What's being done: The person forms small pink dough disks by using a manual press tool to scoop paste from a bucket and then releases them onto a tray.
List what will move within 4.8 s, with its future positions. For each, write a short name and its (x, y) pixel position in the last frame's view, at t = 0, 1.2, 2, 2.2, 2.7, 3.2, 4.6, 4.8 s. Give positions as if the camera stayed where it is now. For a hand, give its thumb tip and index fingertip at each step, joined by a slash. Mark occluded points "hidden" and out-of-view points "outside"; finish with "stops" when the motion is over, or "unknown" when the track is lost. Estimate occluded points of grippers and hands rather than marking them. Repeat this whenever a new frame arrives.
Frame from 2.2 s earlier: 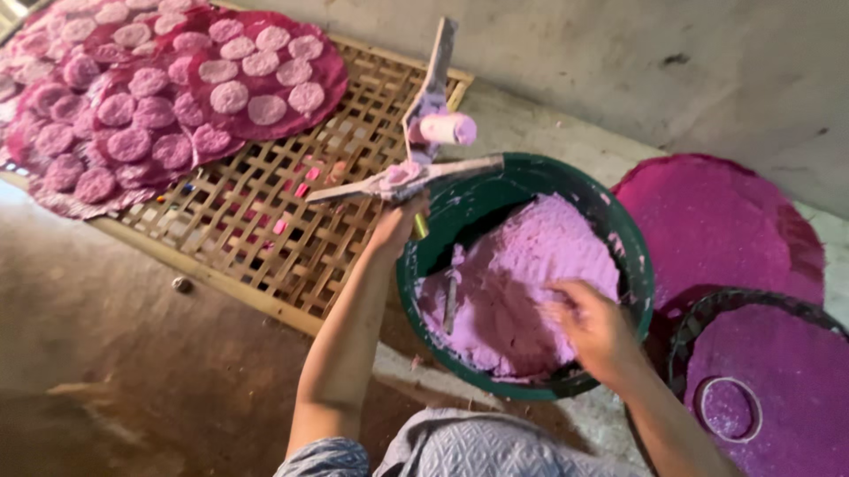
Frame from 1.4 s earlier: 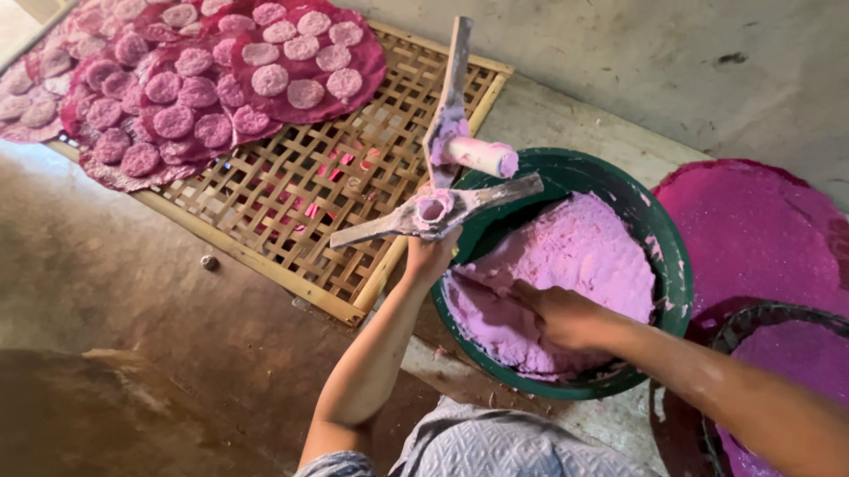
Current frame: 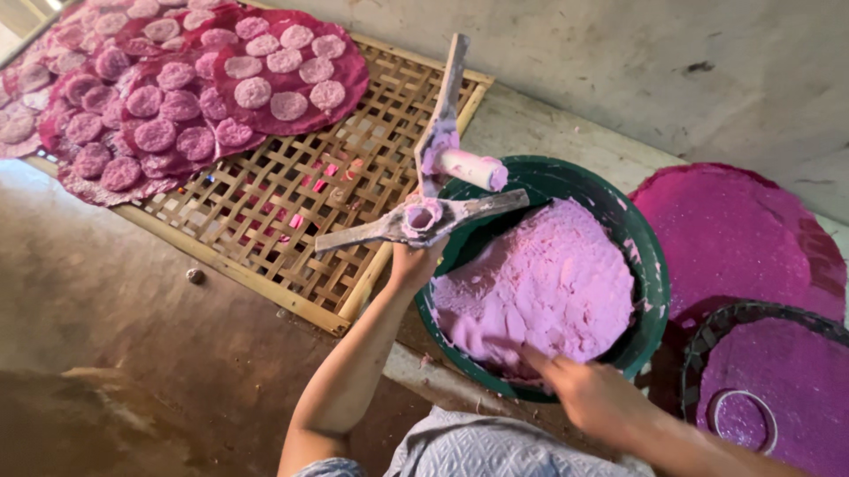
wooden dough press with brass barrel: (426, 199) (521, 265) (510, 238) (492, 216) (500, 233) (511, 286) (503, 226) (481, 191)
wooden-handled spatula: (520, 350) (606, 312) (560, 300) (558, 315) (590, 307) (568, 324) (545, 284) (532, 313)
left hand: (447, 230)/(441, 213) (526, 297)/(520, 237) (515, 241)/(504, 201) (507, 245)/(472, 179) (505, 242)/(496, 196) (515, 316)/(516, 286) (511, 242)/(499, 210) (469, 193)/(476, 180)
right hand: (564, 391)/(522, 343) (649, 337)/(623, 315) (573, 339)/(565, 317) (582, 351)/(565, 320) (622, 327)/(603, 320) (621, 357)/(600, 327) (570, 320)/(564, 286) (563, 353)/(553, 323)

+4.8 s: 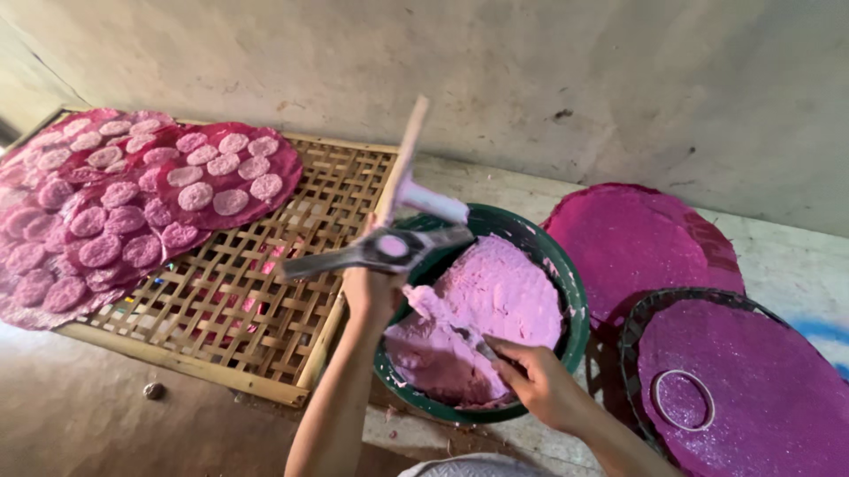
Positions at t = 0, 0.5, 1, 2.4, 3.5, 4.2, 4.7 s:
wooden dough press with brass barrel: (391, 236) (630, 377) outside (771, 394) (759, 380) outside outside
wooden-handled spatula: (470, 338) (443, 344) stops
small ring mold: (683, 399) (683, 399) (683, 399) (683, 399) (683, 399) (698, 403) (711, 350)
left hand: (381, 239)/(386, 227) (583, 410)/(586, 394) outside/(747, 453) (647, 314)/(663, 317) (652, 293)/(671, 299) (717, 442)/(721, 361) (732, 381)/(717, 303)
right hand: (496, 365)/(485, 340) (760, 338)/(672, 262) outside (833, 411)/(844, 465) (818, 404)/(828, 453) outside outside

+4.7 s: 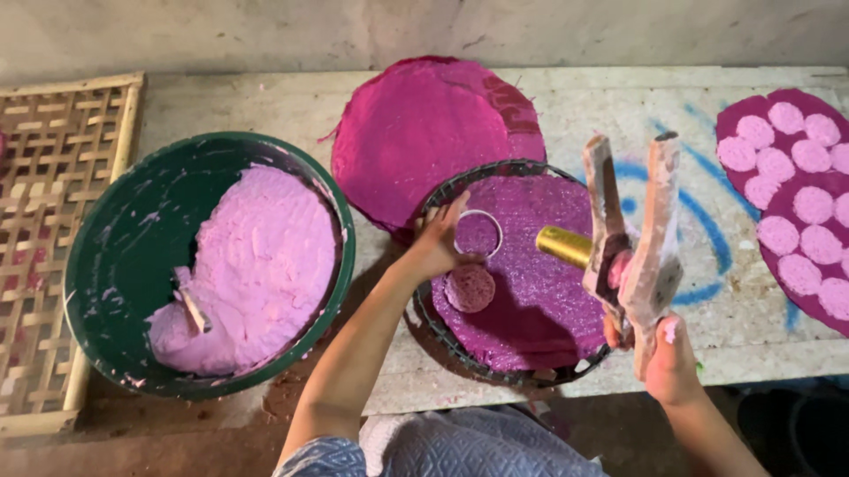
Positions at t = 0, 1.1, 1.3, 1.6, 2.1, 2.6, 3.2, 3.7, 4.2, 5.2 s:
wooden dough press with brass barrel: (626, 265) (486, 217) (485, 201) (474, 213) (494, 203) (502, 198) (600, 241) (645, 265) (526, 343) (228, 360)
small ring mold: (476, 235) (472, 242) (472, 242) (472, 242) (472, 242) (472, 242) (473, 242) (493, 218) (512, 208) (512, 208)
left hand: (484, 263)/(466, 188) (389, 172)/(413, 184) (389, 155)/(412, 169) (381, 156)/(402, 172) (400, 148)/(421, 163) (426, 184)/(458, 205) (487, 267)/(450, 204) (504, 245)/(467, 181) (533, 345)/(558, 288) (164, 415)/(213, 377)
right hand: (682, 324)/(612, 301) (523, 212)/(549, 245) (520, 205)/(535, 227) (513, 215)/(534, 250) (531, 206)/(546, 237) (545, 209)/(551, 241) (625, 273)/(583, 286) (662, 304)/(614, 310) (593, 386)/(591, 339) (304, 279)/(289, 265)

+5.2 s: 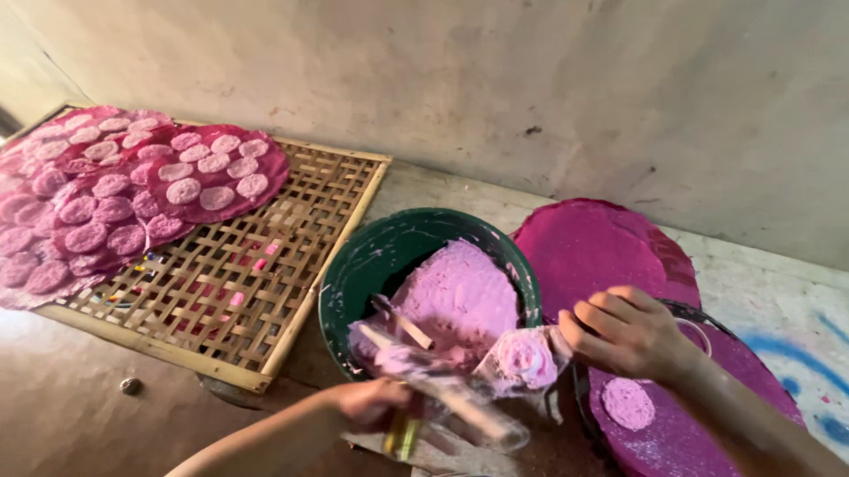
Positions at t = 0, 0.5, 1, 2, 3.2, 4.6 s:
wooden dough press with brass barrel: (478, 378) (398, 333) (383, 336) (322, 273) (384, 301) (370, 264)
wooden-handled spatula: (405, 325) (405, 325) (405, 325) (379, 300) (410, 317) (412, 309)
left hand: (408, 405)/(442, 389) (383, 386)/(413, 365) (370, 382)/(395, 364) (338, 287)/(331, 273) (397, 324)/(393, 282) (375, 277)/(364, 249)
right hand: (564, 334)/(564, 320) (475, 355)/(452, 355) (468, 337)/(424, 341) (404, 301)/(399, 305) (431, 324)/(425, 313) (431, 328)/(422, 303)

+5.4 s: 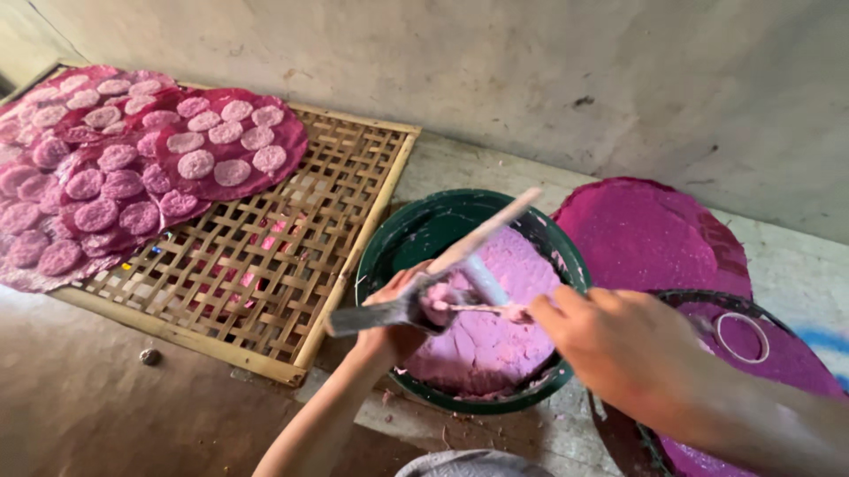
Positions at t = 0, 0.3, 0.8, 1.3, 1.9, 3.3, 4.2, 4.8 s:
wooden dough press with brass barrel: (438, 294) (450, 303) (442, 294) (398, 244) (362, 222) outside outside outside
wooden-handled spatula: (504, 311) (479, 318) (471, 312) (457, 320) (464, 303) (457, 332) stops
small ring mold: (742, 338) (742, 338) (742, 338) (742, 338) (742, 338) (742, 338) (694, 364) (722, 380)
round black tray with purple liner: (743, 384) (743, 384) (743, 384) (743, 384) (743, 384) (743, 401) (772, 385) (784, 379)
left hand: (437, 296)/(436, 270) (449, 302)/(452, 283) (446, 302)/(439, 260) (404, 252)/(387, 230) (394, 271)/(387, 241) (734, 295)/(714, 275) (697, 407)/(680, 337) (735, 409)/(724, 332)
right hand: (556, 326)/(538, 305) (500, 333)/(495, 321) (503, 327)/(494, 312) (491, 335)/(477, 311) (507, 327)/(495, 277) outside outside outside

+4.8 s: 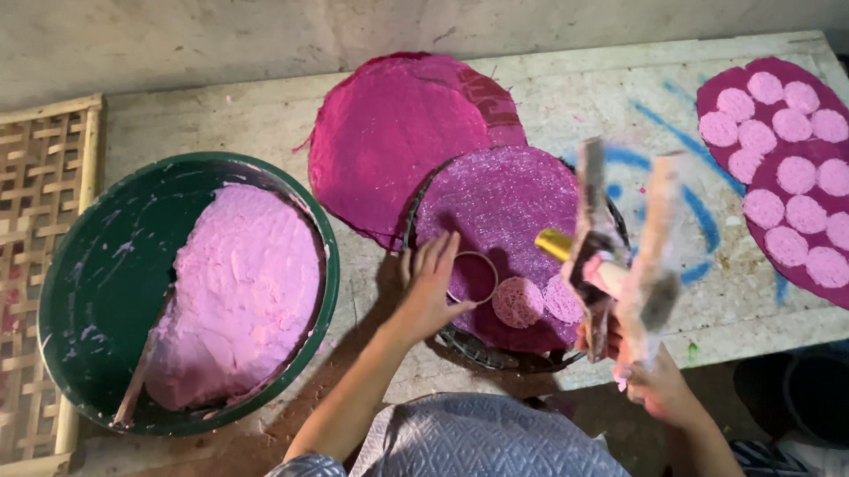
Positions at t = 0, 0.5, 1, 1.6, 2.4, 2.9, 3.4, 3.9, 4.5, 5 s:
wooden dough press with brass barrel: (613, 278) (523, 283) (472, 263) (480, 243) (489, 246) (502, 248) (592, 274) (622, 292) stops
left hand: (478, 304)/(457, 232) (406, 235)/(433, 207) (359, 208)/(375, 207) (376, 181)/(393, 182) (391, 184)/(408, 185) (424, 238)/(442, 234) (481, 315)/(488, 288) (483, 310)/(493, 282) (478, 307)/(488, 274) (478, 307)/(465, 244)
right hand: (630, 370)/(592, 310) (589, 301)/(567, 335) (524, 277)/(542, 315) (521, 257)/(534, 290) (529, 260)/(541, 297) (547, 275)/(540, 298) (631, 331)/(576, 310) (654, 348)/(595, 322) (650, 350)/(592, 323) (647, 344)/(587, 323)

